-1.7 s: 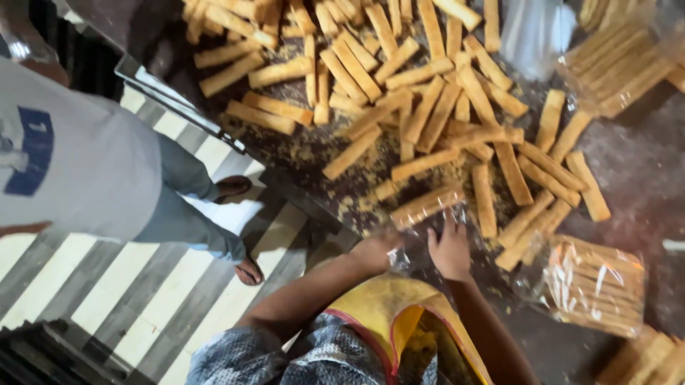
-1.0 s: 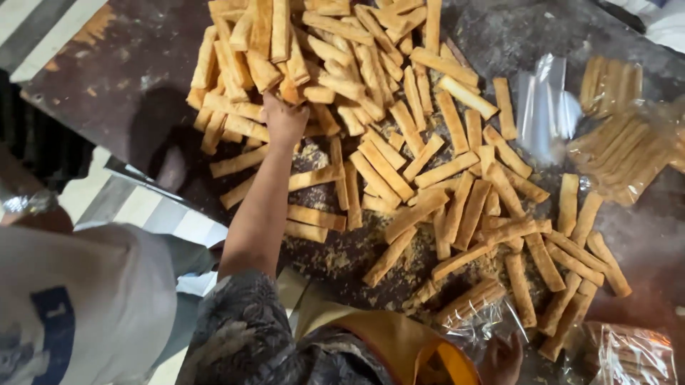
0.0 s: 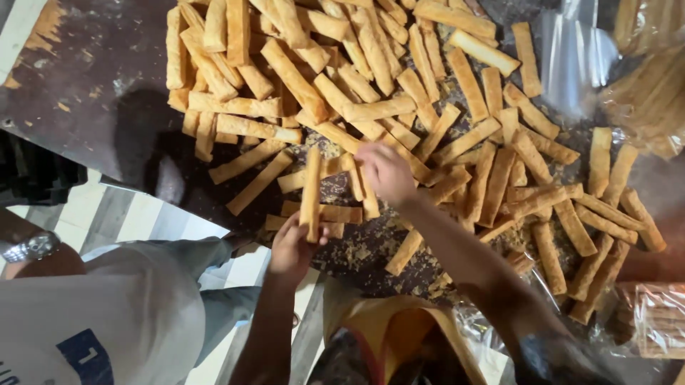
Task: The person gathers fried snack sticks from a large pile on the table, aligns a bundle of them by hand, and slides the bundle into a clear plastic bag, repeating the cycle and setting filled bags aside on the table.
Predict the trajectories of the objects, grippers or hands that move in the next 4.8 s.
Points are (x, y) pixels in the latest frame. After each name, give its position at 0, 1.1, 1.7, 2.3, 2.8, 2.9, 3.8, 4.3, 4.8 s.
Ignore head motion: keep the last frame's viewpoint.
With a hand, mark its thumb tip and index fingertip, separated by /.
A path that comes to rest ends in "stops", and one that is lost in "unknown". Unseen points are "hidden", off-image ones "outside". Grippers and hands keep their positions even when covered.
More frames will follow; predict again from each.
clear plastic bag: (501, 294) (501, 294) (501, 294) (501, 294) (497, 297) (498, 298) (507, 296) (517, 296) (523, 351)
bundle of snack sticks: (310, 195) (292, 209) (437, 240) (501, 316) (398, 336) (416, 347) hidden hidden hidden
left hand: (305, 229)/(316, 215) (301, 248)/(297, 221) (432, 278)/(422, 235) (481, 364)/(470, 324) (393, 373)/(375, 335) (406, 377)/(393, 338) (479, 318)/(487, 298) (324, 207)/(319, 196) (281, 192)/(280, 170)
right hand: (366, 156)/(356, 153) (338, 110)/(336, 79) (447, 254)/(452, 252) (482, 321)/(490, 297) (470, 360)/(481, 349) (475, 353)/(481, 350) (495, 305)/(511, 280) (502, 297)/(517, 280) (360, 233)/(351, 216)

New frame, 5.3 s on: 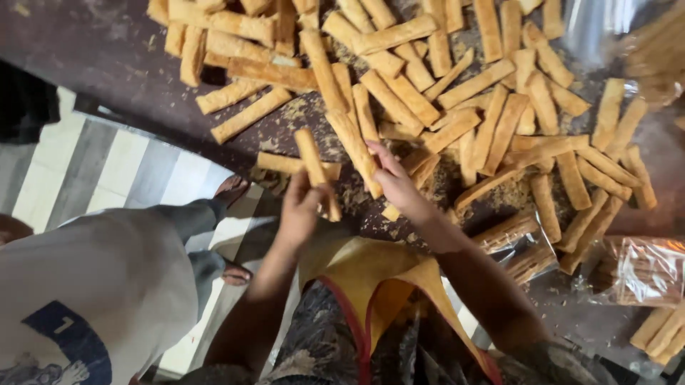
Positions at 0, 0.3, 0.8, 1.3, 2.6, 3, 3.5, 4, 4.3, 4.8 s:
bundle of snack sticks: (316, 173) (403, 181) (471, 237) (470, 248) (422, 241) (434, 236) (445, 223) (381, 195) (349, 186) (320, 241)
fried snack stick: (398, 160) (397, 164) (395, 171) hidden hidden (401, 202) (386, 196) stops
left hand: (320, 187)/(316, 166) (399, 201)/(394, 176) (395, 196)/(384, 176) (447, 265)/(450, 243) (410, 278)/(391, 237) (386, 234)/(381, 213) (434, 225)/(442, 201) (379, 227)/(373, 198) (342, 213)/(343, 205) (332, 270)/(315, 243)
right hand: (369, 175)/(364, 146) (411, 197)/(407, 185) (467, 246)/(463, 235) (459, 258)/(457, 241) (425, 264)/(429, 239) (433, 241)/(436, 224) (440, 239)/(441, 215) (429, 205)/(448, 170) (426, 189)/(441, 156) (297, 88)/(291, 57)

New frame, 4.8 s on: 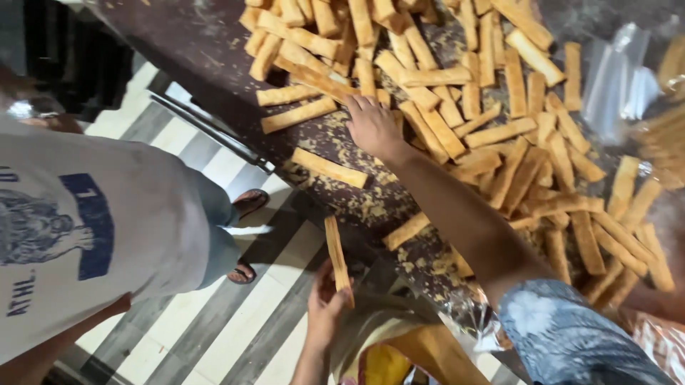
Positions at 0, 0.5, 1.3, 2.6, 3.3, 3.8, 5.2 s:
clear plastic bag: (476, 315) (476, 315) (476, 315) (499, 274) (483, 269) (634, 312) outside
bundle of snack sticks: (338, 260) (312, 250) (468, 269) hidden hidden hidden hidden
left hand: (345, 290)/(332, 262) (322, 280)/(310, 256) (452, 314)/(452, 279) (438, 280)/(439, 273) (439, 261)/(435, 252) (570, 285)/(568, 273) (396, 239)/(396, 238)
right hand: (350, 121)/(351, 96) (364, 118)/(359, 94) (452, 289)/(451, 271) (468, 301)/(477, 272) (527, 357)/(541, 342) outside (616, 136)/(628, 133)

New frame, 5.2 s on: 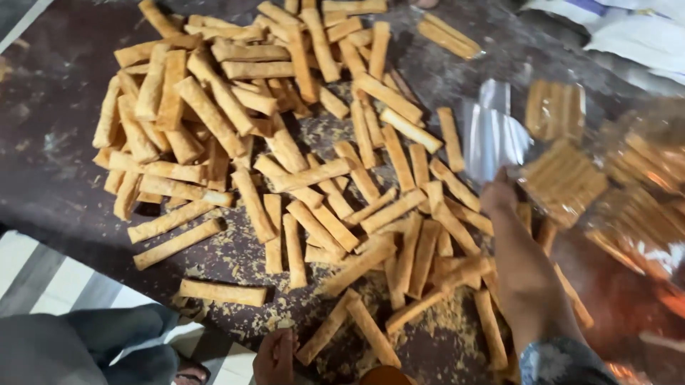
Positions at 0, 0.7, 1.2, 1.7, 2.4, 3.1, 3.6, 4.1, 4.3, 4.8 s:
clear plastic bag: hidden (460, 304) outside outside outside outside outside stops
heap of snack sticks: (171, 123) (171, 123) (171, 123) (171, 123) (171, 123) (171, 123) (157, 167) (182, 188) (198, 200) (278, 228)
left hand: (289, 334)/(291, 331) (395, 365)/(388, 325) outside outside outside (326, 384)/(323, 360) (80, 193)/(80, 190) (133, 166)/(140, 161) (175, 190)/(179, 165) (305, 232)/(280, 187)
right hand: (484, 182)/(493, 177) (447, 326)/(452, 327) outside outside outside outside unknown

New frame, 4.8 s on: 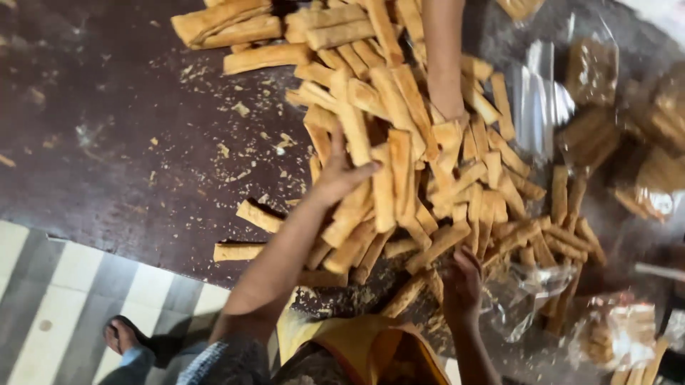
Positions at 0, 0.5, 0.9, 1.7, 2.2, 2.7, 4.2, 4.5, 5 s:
clear plastic bag: (524, 297) (524, 297) (524, 297) (524, 297) (524, 297) (524, 297) (492, 307) (471, 293) (447, 266)
heap of snack sticks: (375, 166) (401, 195) (331, 182) stops
bundle of snack sticks: hidden hidden (358, 209) (326, 197) (349, 231) (429, 231) (461, 265) (450, 253) (456, 275)
left hand: (377, 165)/(335, 114) (439, 239)/(436, 182) (376, 249)/(354, 202) (342, 230)/(314, 190) (360, 261)/(350, 229) (433, 262)/(428, 229) (467, 289)/(469, 272) (448, 284)/(447, 260) (420, 307)/(429, 286)
right hand: (444, 272)/(453, 257) (430, 252)/(445, 233) (436, 265)/(433, 257) (420, 213)/(421, 195) (442, 188)/(447, 170) (429, 255)/(427, 240) (454, 341)/(460, 338) (454, 344)/(457, 339) (454, 284)/(464, 263)

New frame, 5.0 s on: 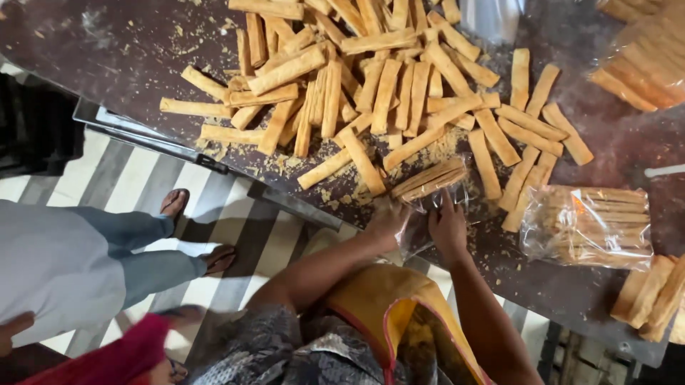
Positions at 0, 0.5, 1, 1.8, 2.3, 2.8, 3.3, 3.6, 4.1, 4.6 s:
clear plastic bag: (430, 198) (445, 221) (445, 221) (445, 221) (430, 220) (433, 228) (438, 234) (442, 229) (450, 230) (450, 230)
bundle of snack sticks: hidden (335, 105) (348, 105) (387, 185) (363, 226) (443, 251) (468, 248) stops
bundle of snack sticks: hidden hidden hidden hidden hidden hidden hidden hidden (378, 97) (404, 152)
left hand: (393, 230)/(403, 208) (335, 122)/(319, 103) (338, 131)/(330, 111) (375, 208)/(374, 181) (352, 255)/(344, 223) (418, 271)/(425, 250) (421, 260)/(428, 244) (382, 217)/(382, 213) (376, 117)/(369, 93) (384, 172)/(384, 151)
right hand: (434, 213)/(446, 190) (355, 147)/(362, 135) (348, 121)/(348, 122) (385, 197)/(390, 185) (394, 261)/(418, 240) (408, 280)/(412, 276) (431, 245)/(450, 228) (428, 234)/(451, 216) (374, 143)/(398, 126) (397, 178)/(396, 163)

